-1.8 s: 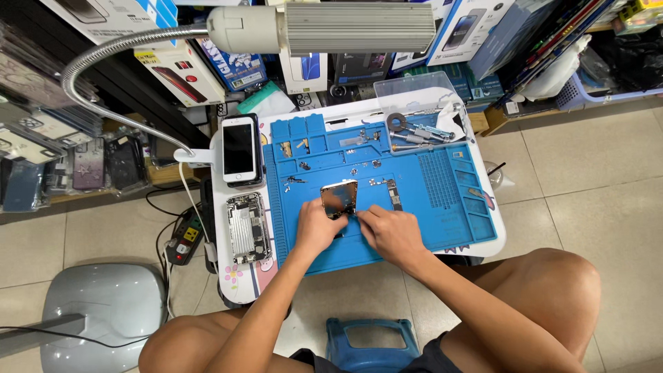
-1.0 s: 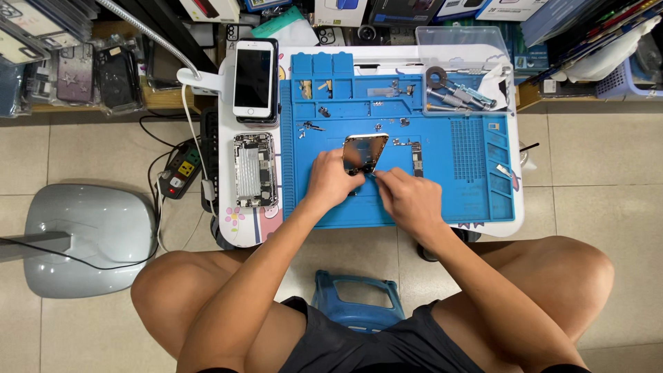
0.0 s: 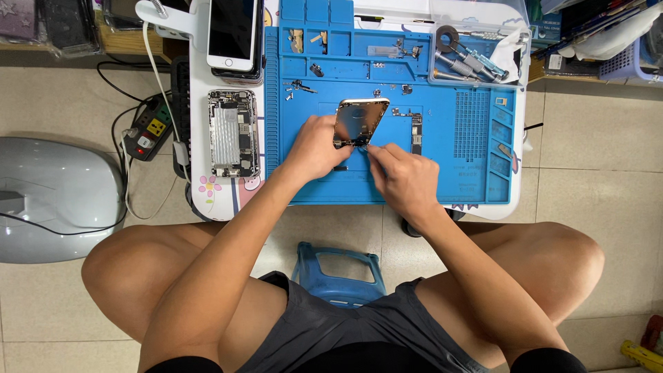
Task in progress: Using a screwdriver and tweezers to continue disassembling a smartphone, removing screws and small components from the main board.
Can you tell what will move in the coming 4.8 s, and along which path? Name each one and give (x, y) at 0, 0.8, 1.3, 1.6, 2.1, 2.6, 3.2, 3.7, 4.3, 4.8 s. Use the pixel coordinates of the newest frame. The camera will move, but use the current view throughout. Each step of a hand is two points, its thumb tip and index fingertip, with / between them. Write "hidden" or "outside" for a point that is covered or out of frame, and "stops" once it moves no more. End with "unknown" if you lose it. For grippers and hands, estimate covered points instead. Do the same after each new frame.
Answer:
gold phone rear housing: (359, 121) (363, 119) (362, 117) (347, 100) (347, 113) (340, 118) (339, 114) (348, 114) (369, 135) (358, 141)
curved metal tweezers: (375, 161) (381, 159) (383, 158) (420, 140) (412, 144) (406, 149) (411, 145) (422, 136) (440, 128) (488, 121)
left hand: (348, 146)/(350, 142) (351, 145)/(350, 146) (350, 143)/(349, 146) (356, 146)/(355, 145) (383, 146)/(377, 143) (378, 139)/(373, 137) (380, 129)/(372, 135) (392, 128)/(382, 125) (341, 119)/(336, 97) (335, 134)/(330, 117)
right hand: (375, 154)/(370, 151) (379, 152)/(373, 151) (379, 150)/(375, 152) (405, 137)/(400, 131) (385, 144)/(386, 140) (378, 149)/(379, 147) (384, 150)/(382, 142) (394, 143)/(394, 137) (416, 130)/(414, 124) (476, 116)/(479, 112)

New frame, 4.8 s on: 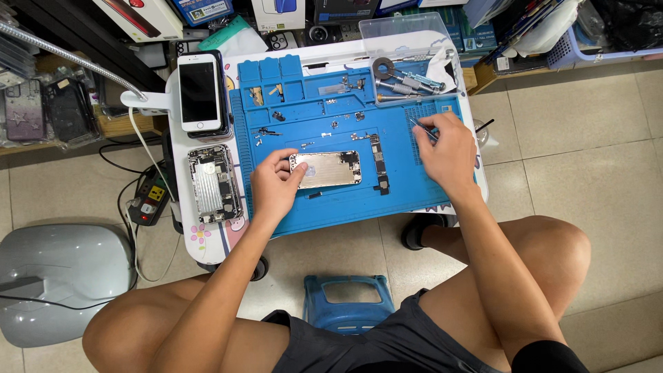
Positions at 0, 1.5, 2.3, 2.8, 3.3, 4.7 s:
curved metal tweezers: (426, 130) (426, 152) stops
small black phone component: (315, 195) hidden hidden hidden (350, 168) (347, 172)
left hand: (303, 167)/(297, 154) (317, 193)/(315, 195) (313, 195)/(314, 198) (333, 185)/(333, 185) (347, 170)/(349, 165) (335, 183)/(336, 184)
right hand: (420, 127)/(422, 123) (427, 116)/(424, 110) (385, 145)/(381, 143) (352, 173)/(342, 164) (352, 168)/(346, 160) (350, 170)/(344, 169)

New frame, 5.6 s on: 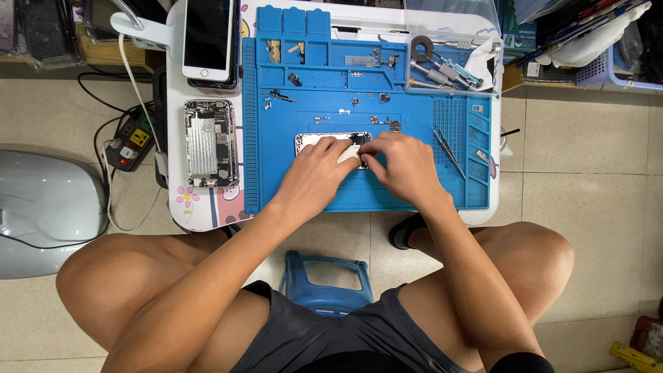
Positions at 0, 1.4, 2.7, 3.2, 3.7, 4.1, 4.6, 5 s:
left hand: (343, 165)/(354, 163) (351, 180)/(359, 167) (345, 170)/(344, 146) (345, 167)/(350, 146) (352, 162)/(358, 162) (351, 162)/(358, 163) (352, 161)/(359, 163) (347, 166)/(357, 162)
right hand: (366, 156)/(362, 153) (376, 149)/(376, 143) (369, 156)/(371, 148) stops

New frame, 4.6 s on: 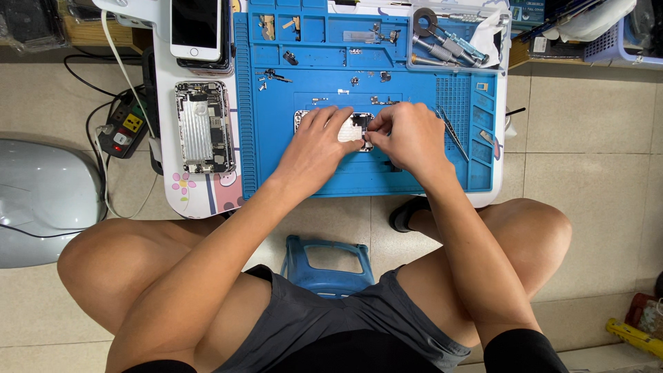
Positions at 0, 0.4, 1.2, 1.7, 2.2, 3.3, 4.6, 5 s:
light blue precision screwdriver: (467, 49) (467, 49) (467, 49) (514, 40) (477, 97) (472, 91) (474, 101) (466, 102)
left hand: (352, 143)/(360, 145) (347, 149)/(357, 144) (336, 149)/(362, 140) (347, 147)/(361, 140) (347, 148)/(365, 140) (362, 150)/(371, 139) (315, 159)/(307, 163) (309, 154)/(310, 165)
right hand: (374, 135)/(373, 130) (372, 135)/(373, 130) (482, 45)/(482, 41) (503, 42)/(513, 35) (464, 96)/(465, 91) (462, 80)/(448, 82) (450, 93)/(448, 92) (441, 95)/(440, 95)

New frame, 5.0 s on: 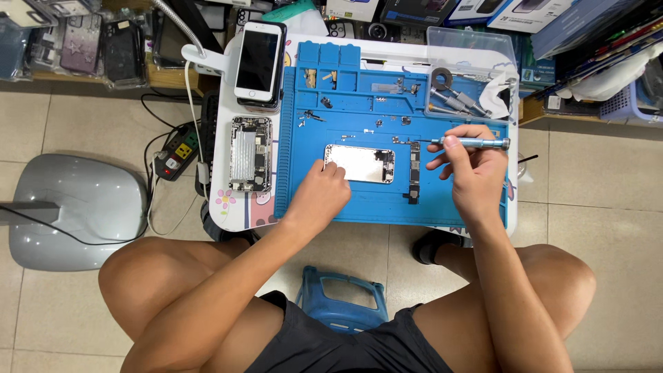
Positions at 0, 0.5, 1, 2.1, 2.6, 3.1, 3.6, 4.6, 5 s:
light blue precision screwdriver: (469, 143) (454, 148) (459, 149) (444, 156) (451, 153) (470, 152) (426, 171) (410, 171) (407, 171)
left hand: (333, 183)/(333, 193) (337, 188)/(332, 193) (372, 149)/(383, 153) (386, 148)/(394, 151) (378, 148)/(385, 147) (376, 195)/(376, 174) (381, 195)/(386, 172) (374, 191)/(382, 174) (375, 190)/(382, 176)
right hand: (448, 137)/(447, 137) (432, 146)/(428, 144) (434, 143)/(432, 141) (416, 149)/(416, 148) (424, 144)/(423, 146) (448, 145)/(443, 153) (407, 168)/(411, 173) (394, 173)/(397, 174) (392, 172)/(396, 173)

